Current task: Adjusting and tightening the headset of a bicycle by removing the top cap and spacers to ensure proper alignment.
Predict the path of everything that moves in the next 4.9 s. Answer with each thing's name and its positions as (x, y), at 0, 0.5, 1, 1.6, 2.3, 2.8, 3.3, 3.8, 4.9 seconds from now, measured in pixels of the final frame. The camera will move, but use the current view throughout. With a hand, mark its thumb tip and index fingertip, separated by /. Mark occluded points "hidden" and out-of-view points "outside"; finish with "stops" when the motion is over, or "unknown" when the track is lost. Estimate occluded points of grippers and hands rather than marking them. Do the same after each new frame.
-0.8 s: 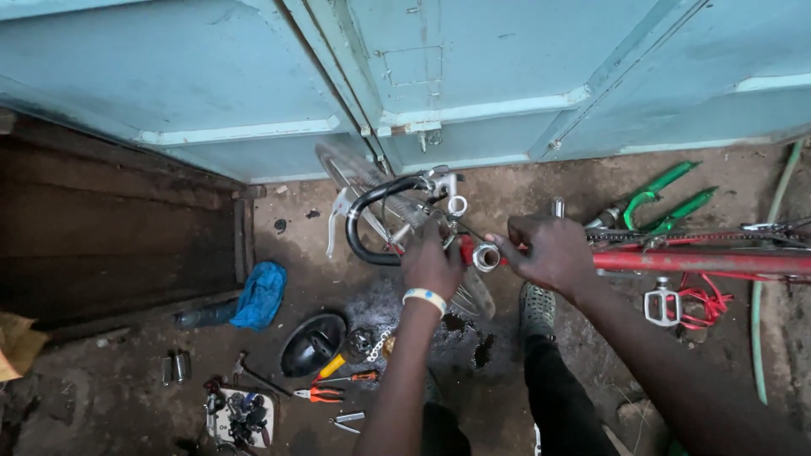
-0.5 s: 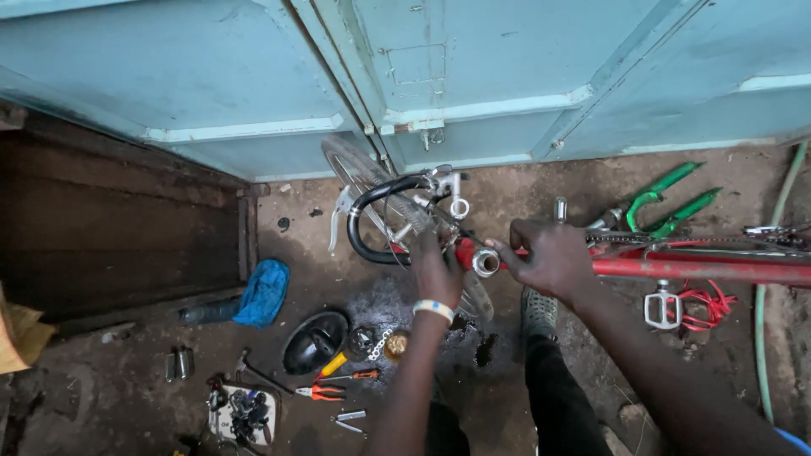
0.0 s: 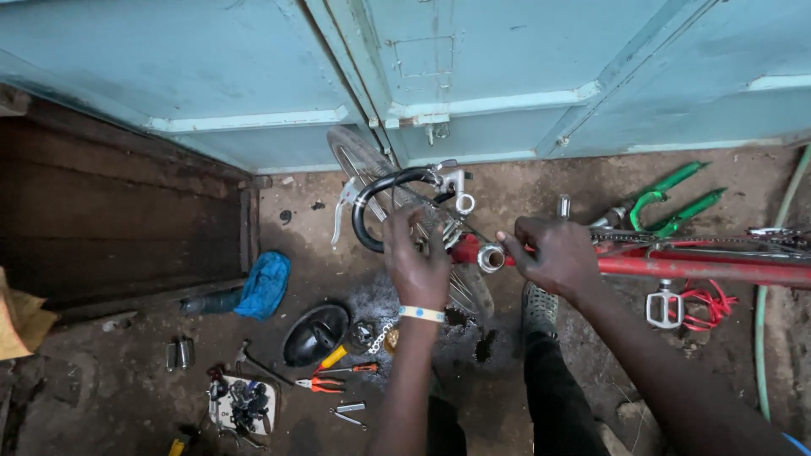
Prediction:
red bicycle: (630, 263) (629, 260) (616, 252) (637, 236) (648, 201) (640, 184) (647, 173) (619, 178) (619, 178)
silver headset ring: hidden hidden hidden hidden hidden hidden hidden (719, 406) outside
left hand: (440, 228)/(424, 209) (508, 215)/(506, 216) (501, 211)/(502, 208) (498, 190)/(495, 184) (502, 186)/(518, 173) (493, 143)/(505, 132) (505, 139)/(496, 107) (714, 419)/(706, 391) outside
right hand: (504, 242)/(526, 249) (505, 254)/(534, 249) (508, 237)/(524, 230) (587, 225)/(598, 224) (736, 251)/(736, 257) outside outside outside/(709, 334) outside

